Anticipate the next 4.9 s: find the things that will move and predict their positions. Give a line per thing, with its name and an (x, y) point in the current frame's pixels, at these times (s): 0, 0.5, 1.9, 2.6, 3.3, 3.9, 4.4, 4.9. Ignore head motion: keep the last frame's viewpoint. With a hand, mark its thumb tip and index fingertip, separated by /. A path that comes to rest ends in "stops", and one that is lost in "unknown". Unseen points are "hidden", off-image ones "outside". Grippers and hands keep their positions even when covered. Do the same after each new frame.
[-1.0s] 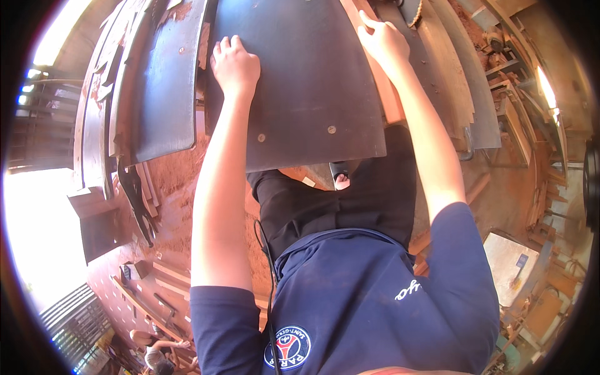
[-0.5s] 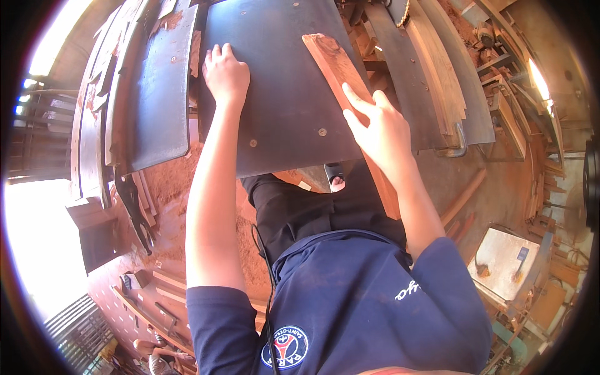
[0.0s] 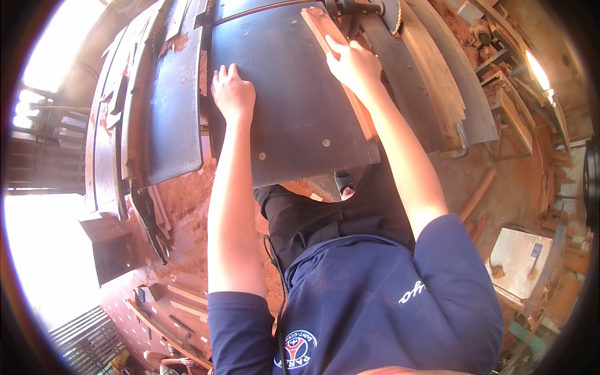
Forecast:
reddish wooden plank: (343, 67) (363, 103) (347, 88) (335, 57) (347, 100) (347, 125) (342, 75) (349, 125)
left hand: (235, 81)/(230, 64) (234, 86)/(232, 66) (238, 75)/(215, 65) (240, 72)/(224, 69) (237, 78)/(225, 71) (235, 83)/(229, 68) (238, 81)/(231, 67) (229, 87)/(227, 70)
right hand: (329, 55)/(328, 38) (352, 96)/(350, 73) (333, 78)/(326, 57) (317, 43)/(315, 27) (333, 92)/(326, 68) (335, 126)/(330, 99) (323, 64)/(318, 43) (341, 132)/(328, 108)

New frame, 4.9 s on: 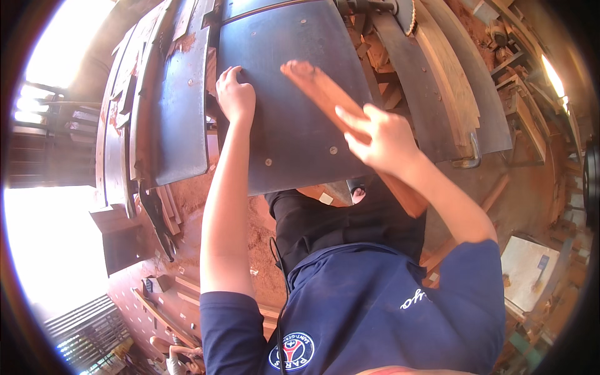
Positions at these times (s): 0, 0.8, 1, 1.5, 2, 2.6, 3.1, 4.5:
reddish wooden plank: (359, 129) (368, 73) (357, 94) (354, 44) (355, 94) (336, 33) (363, 153) (335, 65)
left hand: (238, 85)/(236, 68) (239, 81)/(235, 65) (226, 86)/(214, 71) (236, 74)/(240, 75) (233, 77)/(236, 86) (232, 62)/(238, 83) (208, 75)/(223, 95) (265, 165)/(242, 148)
right hand: (350, 137)/(338, 111) (359, 76)/(345, 52) (361, 111)/(340, 91) (342, 53)/(345, 29) (357, 109)/(361, 79) (330, 42)/(335, 18) (353, 169)/(365, 134) (322, 75)/(332, 51)

